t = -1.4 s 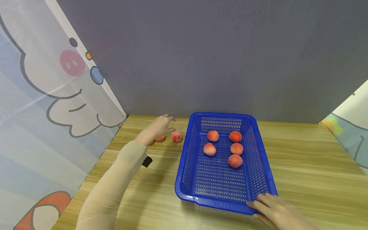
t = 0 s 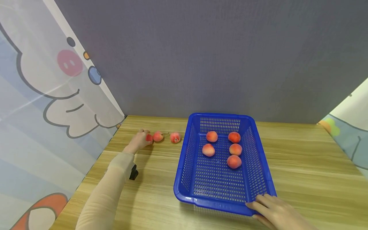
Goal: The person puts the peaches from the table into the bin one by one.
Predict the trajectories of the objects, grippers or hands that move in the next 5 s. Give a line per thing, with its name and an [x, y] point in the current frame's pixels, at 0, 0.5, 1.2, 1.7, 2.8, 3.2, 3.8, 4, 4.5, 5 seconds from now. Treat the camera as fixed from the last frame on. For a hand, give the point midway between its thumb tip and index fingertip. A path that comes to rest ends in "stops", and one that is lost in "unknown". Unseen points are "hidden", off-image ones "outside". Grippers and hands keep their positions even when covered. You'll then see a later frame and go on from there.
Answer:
red-pink peach: [148, 139] [149, 139] [148, 139] [147, 133] [171, 123] [182, 121] [204, 123] [211, 126] [230, 138] [240, 149]
left hand: [147, 138] [148, 140] [147, 140] [144, 133] [171, 124] [184, 122] [207, 124] [214, 128] [234, 140] [243, 152]

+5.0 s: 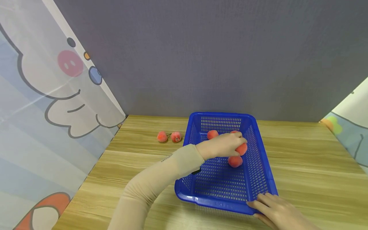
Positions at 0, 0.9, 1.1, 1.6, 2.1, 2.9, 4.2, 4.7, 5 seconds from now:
red-pink peach: [241, 148] [246, 168] [246, 172] [245, 177] [245, 180] [243, 181] stops
left hand: [245, 151] [250, 172] [250, 177] [248, 184] [249, 187] [248, 187] [251, 174] [242, 156] [230, 143]

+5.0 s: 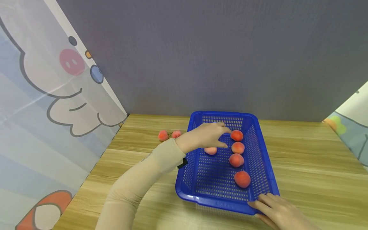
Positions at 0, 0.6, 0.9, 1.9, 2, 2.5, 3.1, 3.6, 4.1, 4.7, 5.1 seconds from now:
peach with thin stem: [163, 135] [163, 135] [163, 135] [163, 135] [163, 135] [163, 135] [164, 135] [163, 135] [161, 131] [169, 124] [179, 122]
left hand: [231, 142] [204, 125] [192, 124] [168, 130] [167, 130] [164, 134] [164, 135] [163, 136] [161, 133] [171, 125] [181, 121]

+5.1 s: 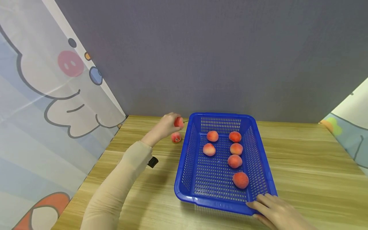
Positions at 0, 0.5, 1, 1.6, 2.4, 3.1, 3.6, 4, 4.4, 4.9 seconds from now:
peach with thin stem: [179, 123] [193, 123] [206, 128] [217, 141] [215, 157] [213, 161] [211, 163] stops
left hand: [180, 122] [195, 123] [207, 131] [218, 144] [220, 158] [219, 164] [217, 167] [217, 167] stops

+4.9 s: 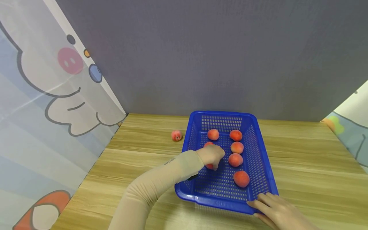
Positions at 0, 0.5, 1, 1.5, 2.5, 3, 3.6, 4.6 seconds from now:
left hand: [217, 168] [221, 164] [226, 151] [217, 135] [184, 121] [180, 126] [180, 131] [178, 135]

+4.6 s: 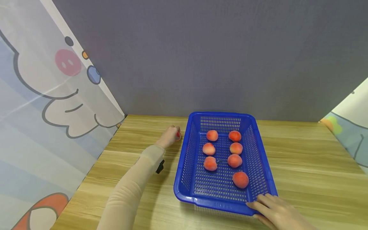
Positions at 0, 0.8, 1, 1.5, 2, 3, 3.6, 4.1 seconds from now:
peach with dark blemish: [177, 136] [176, 135] [177, 134] [177, 129] [179, 121] [200, 127] [216, 146] [220, 165]
left hand: [177, 136] [177, 136] [176, 136] [177, 131] [180, 122] [200, 127] [217, 147] [225, 168]

